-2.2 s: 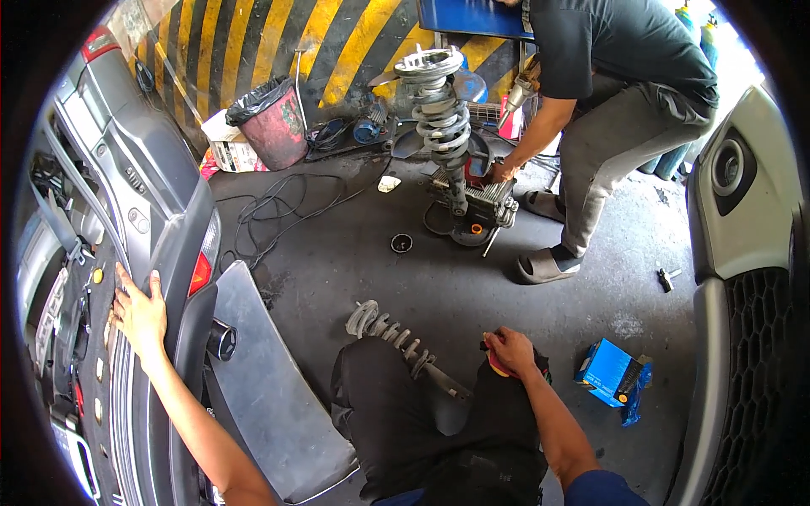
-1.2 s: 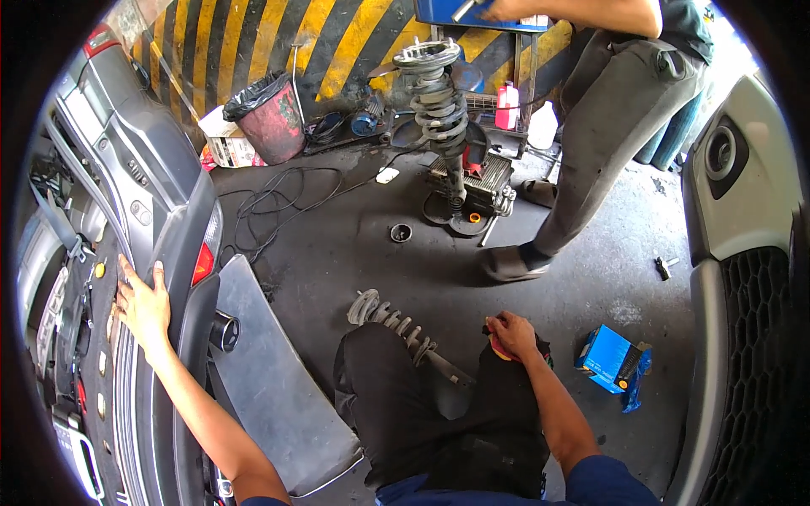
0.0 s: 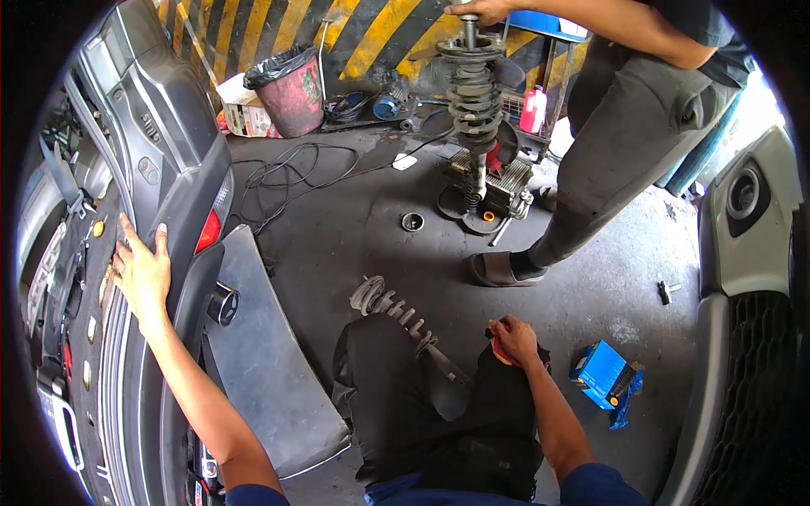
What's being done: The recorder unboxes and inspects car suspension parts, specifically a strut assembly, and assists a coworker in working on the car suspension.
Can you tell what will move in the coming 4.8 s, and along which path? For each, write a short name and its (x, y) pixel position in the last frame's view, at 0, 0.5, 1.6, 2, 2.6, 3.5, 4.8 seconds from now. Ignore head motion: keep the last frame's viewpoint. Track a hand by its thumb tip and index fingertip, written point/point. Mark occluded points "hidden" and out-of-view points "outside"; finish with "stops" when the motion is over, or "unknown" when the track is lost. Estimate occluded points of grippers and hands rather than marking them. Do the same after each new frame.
pink, yellow and black work gloves: (501, 350) (496, 351) (498, 377) (513, 475) outside hidden hidden
left hand: (157, 227)/(120, 213) (156, 226)/(119, 213) (160, 236)/(128, 209) (237, 286)/(213, 239) (356, 412)/(371, 388) outside unknown
right hand: (494, 321)/(503, 325) (489, 320)/(496, 324) (497, 343)/(499, 348) (499, 439)/(493, 444) outside unknown

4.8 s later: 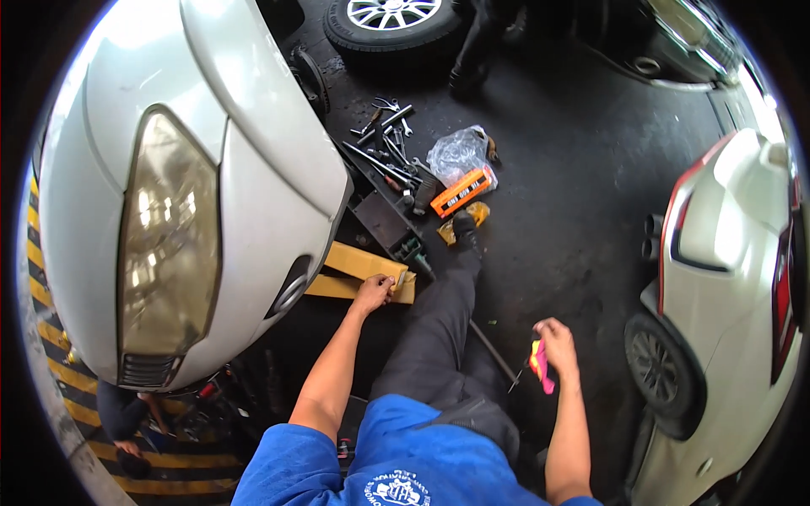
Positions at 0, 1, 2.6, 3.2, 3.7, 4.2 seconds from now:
long yellow cardboard box: (363, 264) (363, 264) (409, 316) (568, 319) (489, 392) (461, 431)
pink, yellow and black work gloves: (540, 363) (542, 300) (568, 265) (632, 304) (690, 276) (632, 332)
thin flat metal blade: hidden (374, 176) (536, 225) (584, 224) (655, 225) (586, 385)
left hand: (393, 276)/(393, 284) (400, 185)/(393, 183) (409, 330)/(398, 329) (531, 409)/(511, 375) (468, 411)/(490, 372) (465, 453)/(484, 419)
right hand: (543, 326)/(539, 329) (534, 280)/(532, 288) (541, 255)/(542, 256) (596, 299)/(593, 312) (665, 278)/(654, 280) (625, 378)/(600, 371)

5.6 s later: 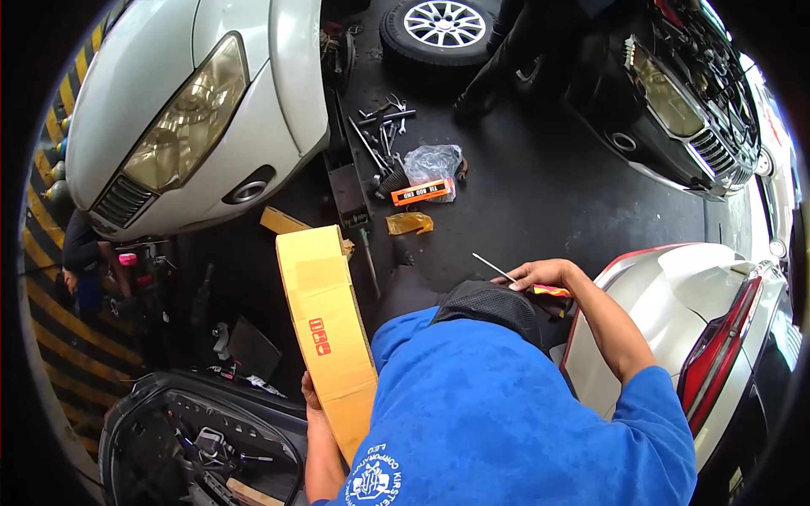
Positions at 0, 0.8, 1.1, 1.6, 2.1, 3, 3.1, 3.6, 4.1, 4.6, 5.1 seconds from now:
long yellow cardboard box: (332, 344) hidden hidden hidden hidden (393, 298) (391, 307) (375, 379) (286, 363) (212, 391) (219, 390)
pink, yellow and black work gloves: (549, 295) (491, 244) (501, 258) (525, 241) (561, 254) (554, 212) (542, 209) (412, 249) (271, 327) (195, 352) (192, 357)
thin flat metal blade: (495, 268) (425, 250) (440, 280) (460, 253) (495, 244) (498, 150) (481, 152) (335, 265) (230, 316) (178, 356) (188, 373)
right hand: (511, 292)/(494, 285) (459, 266)/(436, 263) (468, 287)/(464, 293) (493, 267)/(485, 267) (526, 270)/(518, 274) (508, 198)/(490, 196) (496, 195)/(479, 193) (369, 277)/(365, 280) (245, 336)/(248, 330) (183, 367)/(187, 359) (191, 377)/(197, 380)

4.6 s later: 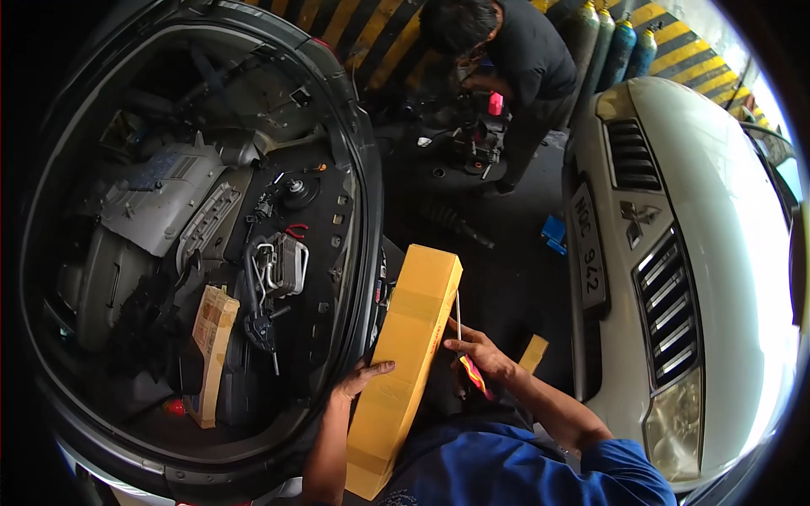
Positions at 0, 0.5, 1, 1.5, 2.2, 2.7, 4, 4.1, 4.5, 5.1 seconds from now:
long yellow cardboard box: (402, 367) (387, 335) (347, 289) (346, 274) (344, 275) (350, 275) (351, 276) (351, 276) (350, 278) (357, 265)
pink, yellow and black work gloves: (471, 376) (438, 305) (380, 272) (388, 272) (385, 251) (388, 267) (389, 273) (388, 267) (388, 263) (399, 266)
thin flat metal blade: (458, 318) (409, 276) (382, 255) (360, 236) (353, 225) (361, 230) (363, 241) (364, 232) (359, 235) (363, 245)
left hand: (392, 360)/(396, 348) (372, 324)/(371, 324) (342, 274)/(332, 273) (349, 273)/(329, 267) (360, 265)/(331, 250) (370, 270)/(338, 250) (371, 269)/(336, 249) (371, 267)/(335, 248) (372, 268)/(334, 249) (371, 274)/(338, 250)
right hand: (449, 343)/(447, 321) (405, 287)/(398, 289) (361, 244)/(351, 246) (361, 247)/(366, 251) (359, 231)/(358, 241) (369, 247)/(361, 244) (370, 257)/(362, 255) (369, 247)/(362, 248) (365, 246)/(358, 248) (371, 252)/(365, 260)

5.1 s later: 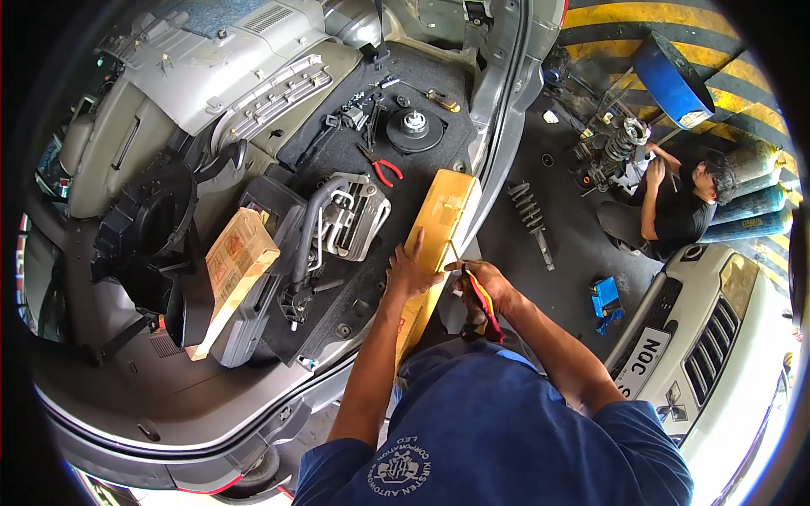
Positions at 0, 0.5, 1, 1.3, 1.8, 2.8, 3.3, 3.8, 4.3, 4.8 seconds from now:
long yellow cardboard box: (433, 259) (414, 278) (334, 347) (373, 380) (377, 327) (366, 318) stops
pink, yellow and black work gloves: (482, 305) (536, 310) (516, 311) (525, 316) (534, 300) (485, 256) (512, 245) (492, 266) (492, 258) (463, 302)
thin flat metal blade: (456, 254) (513, 251) (461, 272) (465, 293) (477, 268) (427, 271) (460, 256) (431, 276) (437, 272) (398, 308)
left hand: (443, 279)/(420, 228) (436, 294)/(410, 243) (370, 359)/(305, 361) (356, 379)/(328, 398) (346, 333)/(337, 371) (342, 310)/(333, 362) (342, 311)/(337, 360) stops
right hand: (462, 270)/(449, 270) (528, 258)/(508, 261) (478, 282)/(470, 287) (484, 304)/(478, 306) (492, 288)/(484, 277) (443, 268)/(445, 265) (472, 252)/(477, 249) (449, 274)/(452, 271) (455, 269)/(461, 268) (418, 306)/(422, 301)

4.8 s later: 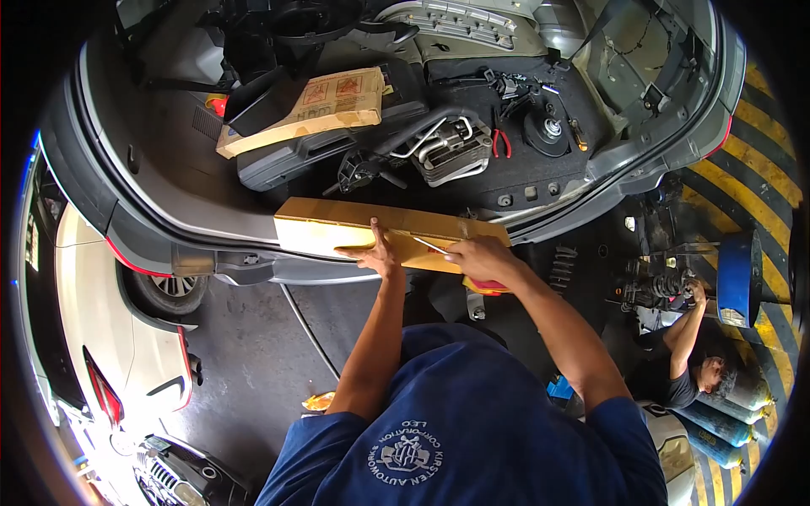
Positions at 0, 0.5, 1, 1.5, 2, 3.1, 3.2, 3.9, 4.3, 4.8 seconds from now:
long yellow cardboard box: (392, 237) (383, 240) (391, 238) (384, 241) (384, 235) (384, 242) (384, 243) (389, 247) (385, 255) (382, 262)
pink, yellow and black work gloves: (486, 283) (460, 260) (507, 272) (484, 258) (490, 250) (521, 235) (521, 236) (515, 245) (514, 250) (519, 253)
thin flat metal blade: (432, 245) (405, 239) (456, 245) (445, 222) (439, 214) (441, 208) (442, 209) (441, 213) (439, 218) (444, 208)
left hand: (379, 217)/(337, 250) (379, 222)/(334, 253) (380, 224)/(336, 254) (379, 227)/(336, 257) (383, 219)/(338, 252) (374, 251)/(344, 257) (373, 255)/(344, 259) (401, 268)/(391, 235) (413, 281)/(413, 249) (407, 309)/(410, 298)
right hand: (451, 255)/(454, 257) (421, 242)/(430, 248) (467, 251)/(477, 252) (444, 253)/(451, 221) (449, 237)/(461, 229) (456, 225)/(467, 220) (455, 224)/(466, 220) (452, 232)/(465, 227) (452, 237)/(462, 232) (456, 228)/(465, 226)

